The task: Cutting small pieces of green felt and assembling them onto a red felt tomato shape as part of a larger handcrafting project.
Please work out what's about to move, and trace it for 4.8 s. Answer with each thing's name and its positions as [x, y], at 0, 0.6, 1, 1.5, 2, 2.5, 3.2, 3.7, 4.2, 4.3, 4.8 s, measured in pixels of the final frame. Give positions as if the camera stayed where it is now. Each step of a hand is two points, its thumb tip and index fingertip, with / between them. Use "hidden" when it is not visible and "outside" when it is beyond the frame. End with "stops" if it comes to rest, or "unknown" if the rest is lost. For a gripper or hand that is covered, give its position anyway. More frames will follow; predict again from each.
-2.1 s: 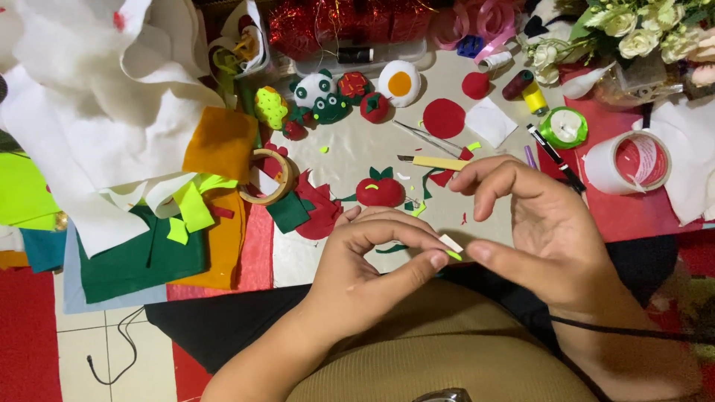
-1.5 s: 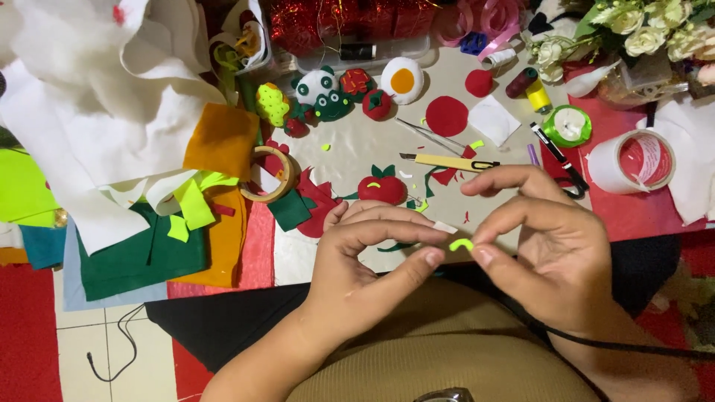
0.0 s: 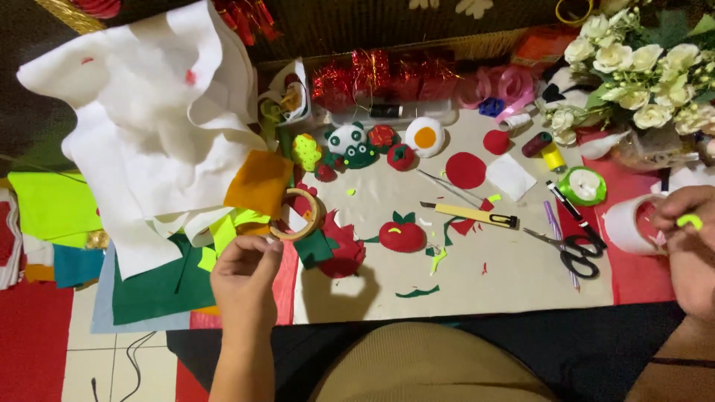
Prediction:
small curved lime-green felt piece: [689, 220] [701, 224] [709, 227] [703, 211] [585, 191] [474, 309] [471, 312] [476, 317] stops
small white tape strip: [271, 240] [275, 237] [277, 234] [281, 231] [309, 234] hidden hidden hidden hidden hidden hidden
left hand: [275, 249]/[266, 251] [254, 240]/[233, 228] [267, 250]/[256, 245] [279, 249]/[271, 238] [321, 251]/[293, 239] [427, 299]/[387, 241] [446, 331]/[428, 253] [450, 338]/[434, 262] stops
right hand: [703, 236]/[690, 227] outside/[699, 239] [705, 259]/[701, 234] [707, 216]/[694, 227] [608, 198]/[592, 207] [496, 324]/[494, 323] [496, 329]/[501, 327] [500, 333]/[508, 334] [506, 337]/[511, 338] stops

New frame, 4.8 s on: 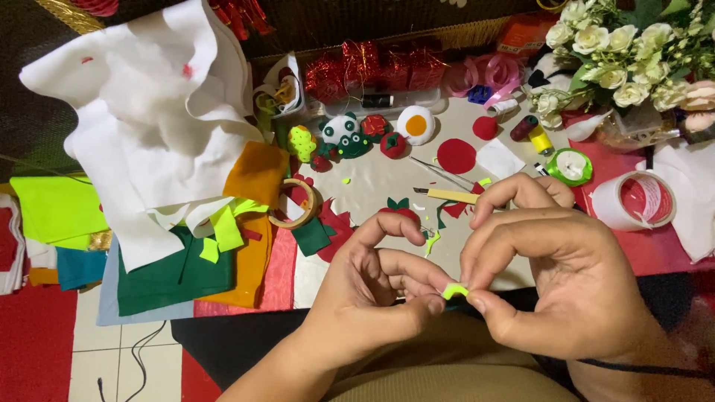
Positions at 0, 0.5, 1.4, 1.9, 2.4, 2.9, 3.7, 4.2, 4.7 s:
small curved lime-green felt piece: [455, 289] [454, 287] [450, 286] [452, 284] [457, 282] [448, 267] [289, 257] [284, 262] [289, 264]
left hand: [428, 310]/[416, 241] [429, 311]/[415, 242] [436, 299]/[403, 243] [438, 301]/[399, 249] [442, 296]/[400, 236] [435, 283]/[390, 228] [269, 264]/[276, 251] [272, 268]/[276, 257] [278, 269]/[281, 257]
right hand: [483, 308]/[487, 302] [480, 309]/[488, 301] [504, 305]/[503, 283] [471, 302]/[471, 291] [487, 298]/[476, 280] [457, 287]/[461, 274] [483, 213]/[488, 191] [498, 209]/[477, 192] [458, 262]/[436, 237]

